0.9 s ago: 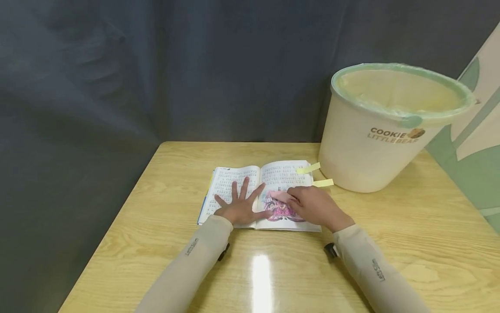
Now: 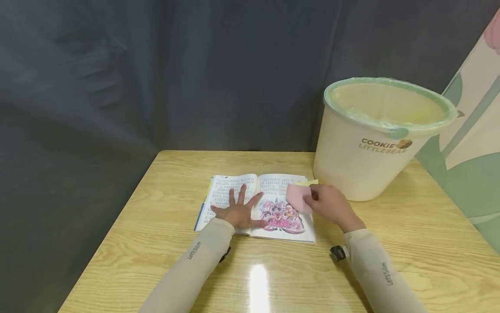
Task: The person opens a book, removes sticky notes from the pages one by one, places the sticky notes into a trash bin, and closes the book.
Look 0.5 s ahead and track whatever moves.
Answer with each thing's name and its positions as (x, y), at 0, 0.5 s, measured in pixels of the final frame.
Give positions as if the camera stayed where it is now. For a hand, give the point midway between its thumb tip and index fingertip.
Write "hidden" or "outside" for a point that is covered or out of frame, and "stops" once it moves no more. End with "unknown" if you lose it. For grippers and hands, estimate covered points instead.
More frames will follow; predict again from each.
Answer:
pink square sticky note: (298, 197) (320, 161)
right hand: (315, 201) (336, 166)

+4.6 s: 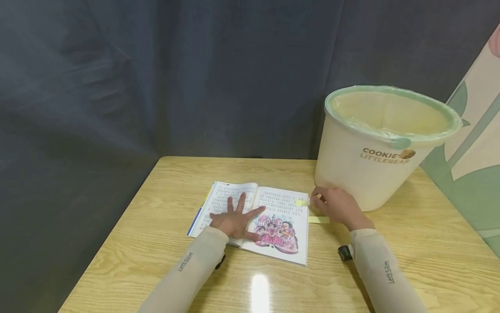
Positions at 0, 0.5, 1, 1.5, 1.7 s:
yellow sticky strip: (305, 203) (305, 202) (316, 196) (313, 187) (314, 179)
right hand: (318, 201) (322, 201) (326, 200) (325, 191) (326, 185)

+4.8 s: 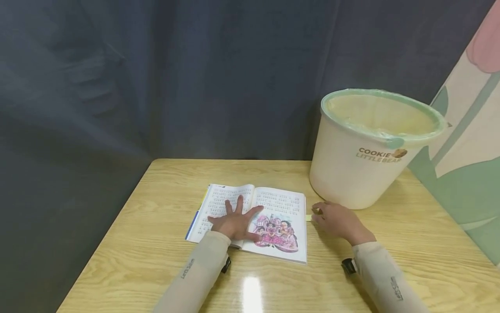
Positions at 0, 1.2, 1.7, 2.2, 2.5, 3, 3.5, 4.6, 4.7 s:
yellow sticky strip: (312, 217) (316, 206) (318, 218) (317, 199) (312, 189) hidden hidden (300, 196) (303, 197)
left hand: (267, 222) (269, 207) (260, 213) (259, 210) (264, 208) (275, 203) (294, 221) (280, 212) (273, 210)
right hand: (319, 215) (325, 205) (324, 219) (322, 205) (318, 196) (298, 185) (297, 187) (312, 197) (316, 198)

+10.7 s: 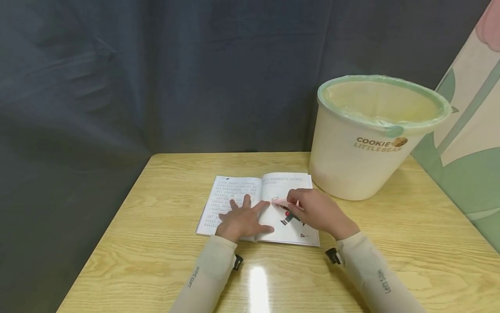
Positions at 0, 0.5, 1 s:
pink square sticky note: (283, 204) (294, 196) (306, 189)
right hand: (294, 208) (310, 197) (320, 191)

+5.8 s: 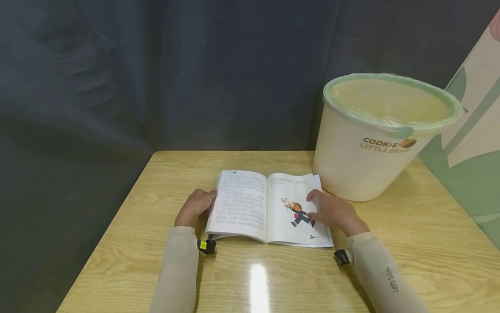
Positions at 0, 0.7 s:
left hand: (221, 196) (236, 178)

